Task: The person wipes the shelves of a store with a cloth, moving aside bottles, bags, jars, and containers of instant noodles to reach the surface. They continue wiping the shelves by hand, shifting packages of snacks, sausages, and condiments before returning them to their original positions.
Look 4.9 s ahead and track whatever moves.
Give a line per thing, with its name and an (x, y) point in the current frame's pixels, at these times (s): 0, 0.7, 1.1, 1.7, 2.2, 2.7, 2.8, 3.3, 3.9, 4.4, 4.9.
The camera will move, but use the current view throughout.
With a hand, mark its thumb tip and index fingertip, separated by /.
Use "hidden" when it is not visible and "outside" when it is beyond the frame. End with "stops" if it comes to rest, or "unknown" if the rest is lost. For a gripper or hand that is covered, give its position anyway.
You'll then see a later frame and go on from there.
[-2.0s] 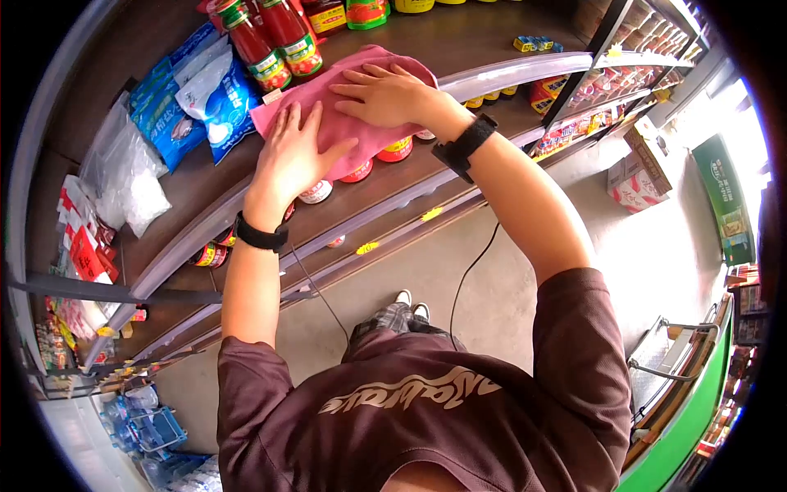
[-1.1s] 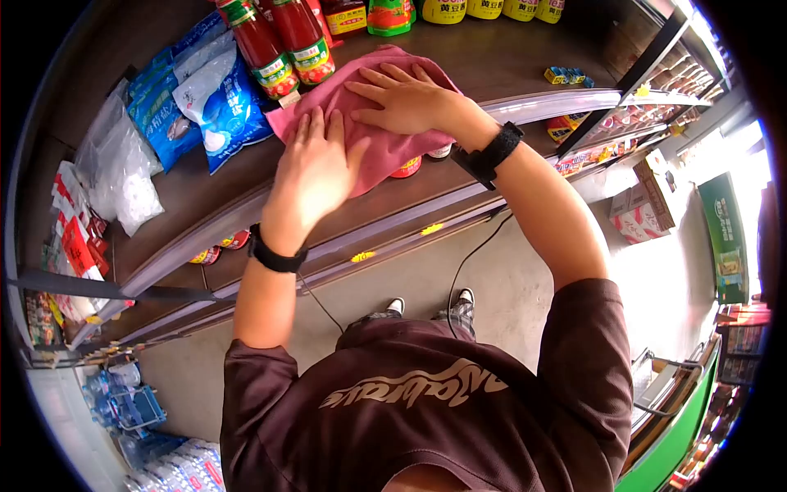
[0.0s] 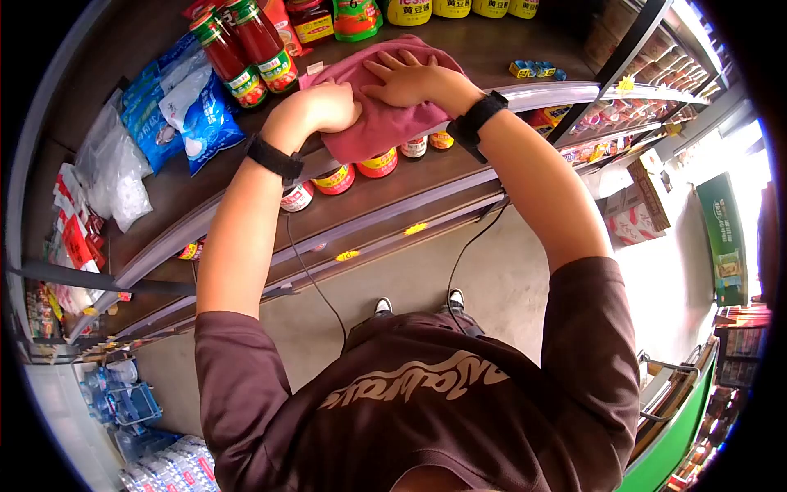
pink cloth: (381, 98) (400, 83) (419, 73) (431, 71) (379, 106) (373, 248) (371, 261) (329, 292) (308, 229) (336, 209) (430, 171)
left hand: (361, 105)/(342, 95) (382, 78)/(371, 58) (433, 82)/(409, 55) (399, 91)/(404, 87) (327, 140)/(349, 108) (340, 286)/(347, 256) (342, 294)/(348, 267) (309, 314)/(312, 300) (286, 246)/(286, 228) (330, 227)/(322, 215) (439, 204)/(420, 174)

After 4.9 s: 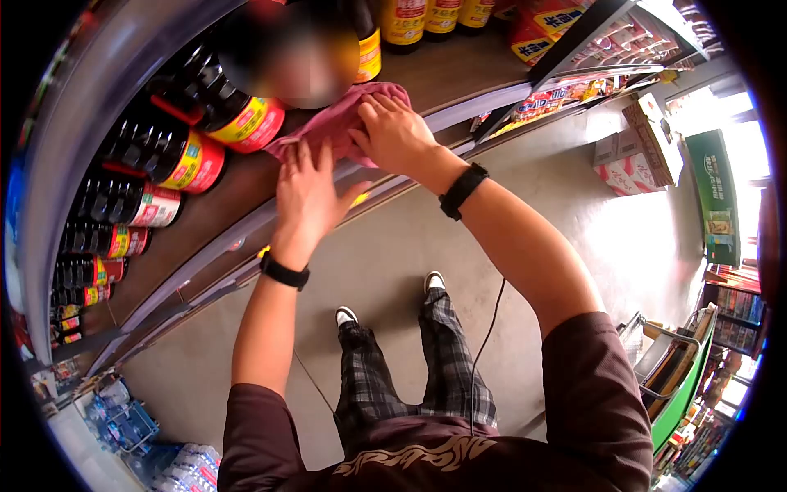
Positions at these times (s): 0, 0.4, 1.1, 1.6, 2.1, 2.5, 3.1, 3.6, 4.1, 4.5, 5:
pink cloth: (338, 125) (452, 73) (457, 174) (433, 142) (415, 152) (386, 167) (370, 168) (342, 189) (299, 208) (286, 213) (293, 211)
left hand: (360, 179)/(321, 134) (465, 106)/(444, 69) (436, 170)/(438, 162) (435, 148)/(431, 132) (411, 162)/(412, 152) (367, 184)/(367, 178) (355, 184)/(358, 180) (320, 200)/(323, 199) (287, 217)/(289, 216) (280, 227)/(278, 231) (286, 230)/(283, 227)
right hand: (351, 131)/(364, 108) (462, 73)/(465, 52) (473, 157)/(465, 148) (436, 132)/(436, 118) (415, 153)/(411, 136) (385, 175)/(377, 163) (370, 179)/(363, 167) (349, 186)/(345, 182) (318, 206)/(320, 205) (309, 196)/(304, 200) (325, 194)/(315, 196)

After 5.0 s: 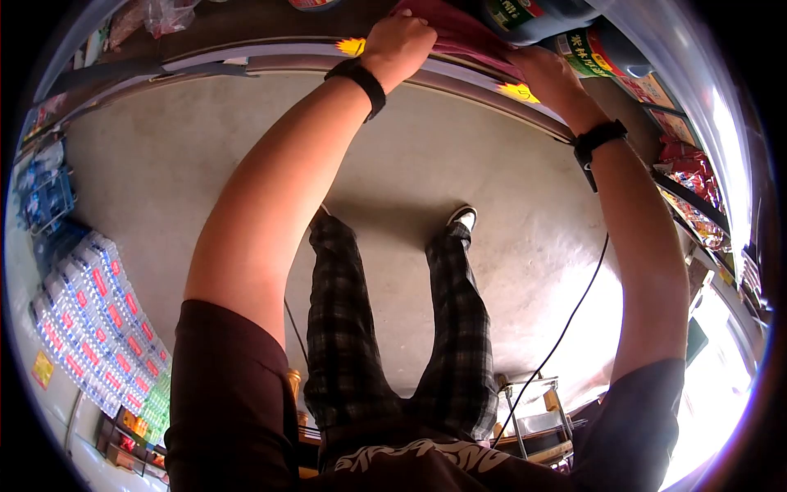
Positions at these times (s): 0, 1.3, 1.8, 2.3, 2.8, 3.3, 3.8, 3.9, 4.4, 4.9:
pink cloth: (457, 34) (340, 23) (263, 23) (249, 22) (267, 18) (325, 35) (304, 24) (298, 25) (306, 27) (252, 27)
dark sauce jug with red and yellow label: (314, 4) (314, 4) (314, 4) (314, 4) (314, 4) outside outside outside outside outside
left hand: (418, 47)/(416, 40) (319, 24)/(316, 38) (257, 34)/(261, 35) (234, 46)/(241, 39) (258, 39)/(253, 17) outside outside outside outside (242, 39)/(234, 29)
right hand: (525, 64)/(507, 51) (381, 13)/(368, 8) (310, 26)/(321, 28) (285, 24)/(293, 23) (298, 15)/(308, 15) (329, 37)/(331, 32) (356, 41)/(349, 34) (352, 39)/(342, 29) (357, 41)/(344, 35) (292, 41)/(289, 37)

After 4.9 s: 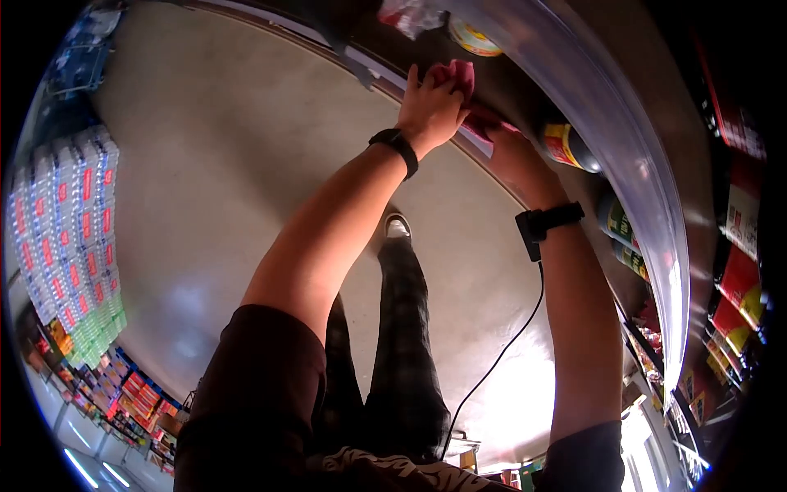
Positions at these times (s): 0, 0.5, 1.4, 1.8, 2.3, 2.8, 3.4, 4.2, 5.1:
pink cloth: (470, 101) (416, 76) outside outside outside outside outside hidden outside
left hand: (462, 109)/(457, 90) (377, 82)/(388, 70) (300, 2)/outside (281, 5)/outside outside outside outside outside outside
right hand: (493, 144)/(486, 132) (439, 105)/(428, 82) (312, 16)/outside (286, 23)/(296, 0) (230, 13)/outside outside outside outside outside

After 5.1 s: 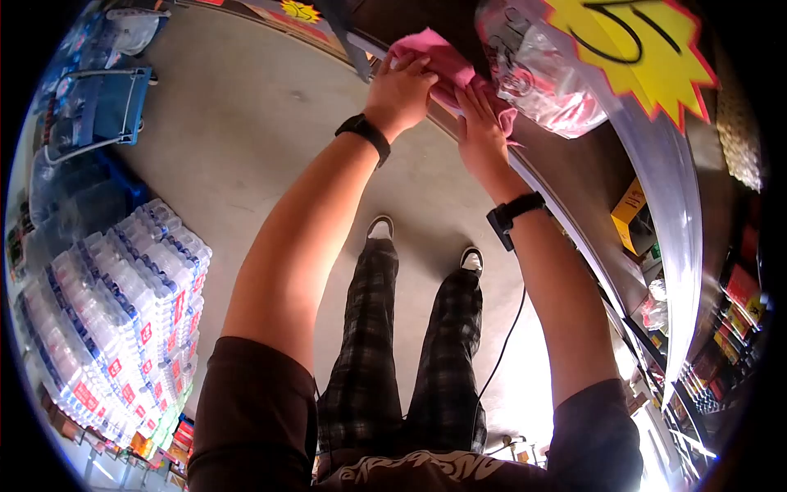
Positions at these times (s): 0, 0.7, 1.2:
pink cloth: (450, 76) (449, 74) (473, 84)
left hand: (425, 85)/(435, 72) (427, 87)/(435, 78) (460, 100)/(471, 92)
right hand: (465, 113)/(461, 86) (452, 113)/(449, 86) (473, 132)/(474, 102)

